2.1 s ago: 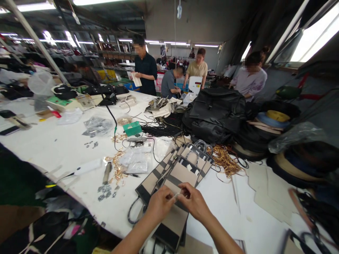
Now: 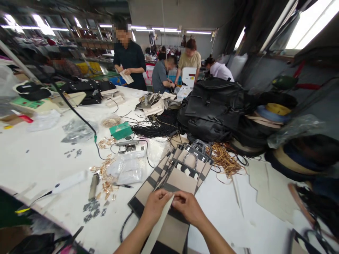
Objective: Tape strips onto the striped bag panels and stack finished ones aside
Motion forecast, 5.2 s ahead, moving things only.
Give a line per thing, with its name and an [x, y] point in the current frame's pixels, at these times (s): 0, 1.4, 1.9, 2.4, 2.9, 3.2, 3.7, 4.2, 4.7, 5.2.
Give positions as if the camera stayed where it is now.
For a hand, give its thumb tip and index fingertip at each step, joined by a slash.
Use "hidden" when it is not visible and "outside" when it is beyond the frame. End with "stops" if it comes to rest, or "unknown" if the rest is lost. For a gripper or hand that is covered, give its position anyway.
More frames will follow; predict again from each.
strip of masking tape: [158, 226] [175, 237] [177, 208] [177, 202] [172, 215] [173, 225] [177, 222] [171, 193] [166, 196] [157, 197]
striped beige bag panel: [176, 201] [176, 201] [176, 201] [176, 201] [176, 201] [176, 201] [176, 201] [177, 197] [175, 199] [169, 200]
left hand: [172, 192]/[170, 201] [184, 205]/[185, 211] [182, 198]/[179, 205] [181, 193]/[176, 201] [182, 197]/[181, 198] [186, 199]/[183, 205] [188, 200]/[187, 207] [175, 183]/[174, 185] [168, 184]/[167, 186] [159, 185]/[157, 187]
right hand: [172, 202]/[170, 199] [193, 207]/[190, 209] [206, 162]/[204, 163] [204, 157]/[206, 157] [206, 167]/[205, 166] [187, 201]/[185, 199] [191, 200]/[189, 202] [206, 162]/[204, 165] [201, 153]/[200, 155] [197, 152]/[196, 152]

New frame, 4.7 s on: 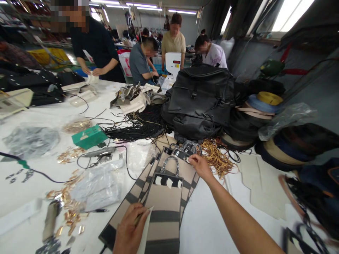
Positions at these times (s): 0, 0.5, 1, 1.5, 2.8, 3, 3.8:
strip of masking tape: [145, 231] [135, 230] [134, 236] [146, 238] [153, 231] [154, 228] [136, 231]
striped beige bag panel: [163, 215] [157, 216] [154, 213] [155, 212] [155, 212] [155, 212] [157, 209]
striped beige bag panel: [183, 173] [183, 173] [183, 173] [183, 173] [183, 173] [183, 173] [181, 182]
left hand: [149, 211]/[148, 212] [137, 212]/[136, 214] [137, 217]/[137, 218] [153, 233]/[153, 224] [157, 218]/[155, 227] [157, 217]/[155, 227] [140, 211]/[138, 215]
right hand: [190, 159]/[189, 161] [186, 158]/[184, 157] [190, 152]/[188, 151] [155, 231]/[152, 230] [179, 151]/[178, 152] [178, 150]/[177, 152] [194, 177]/[197, 177]

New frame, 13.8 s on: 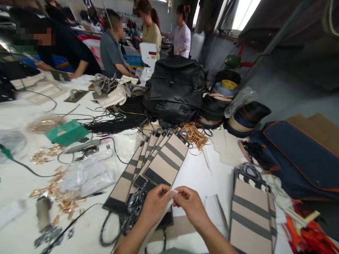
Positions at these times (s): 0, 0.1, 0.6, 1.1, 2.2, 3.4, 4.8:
strip of masking tape: [163, 214] [165, 195] [163, 188] [169, 183] [160, 182] [154, 205] [160, 182]
left hand: [173, 192]/[171, 194] [170, 192]/[171, 183] [168, 180]/[167, 187] [168, 178]/[168, 185] [161, 171]/[159, 178] [163, 179]/[164, 183] [162, 173]/[161, 180]
right hand: [173, 195]/[172, 195] [170, 191]/[170, 191] [170, 179]/[167, 180] [175, 169]/[174, 171] [181, 139]/[183, 139] [165, 178]/[162, 178] [176, 133]/[176, 136]

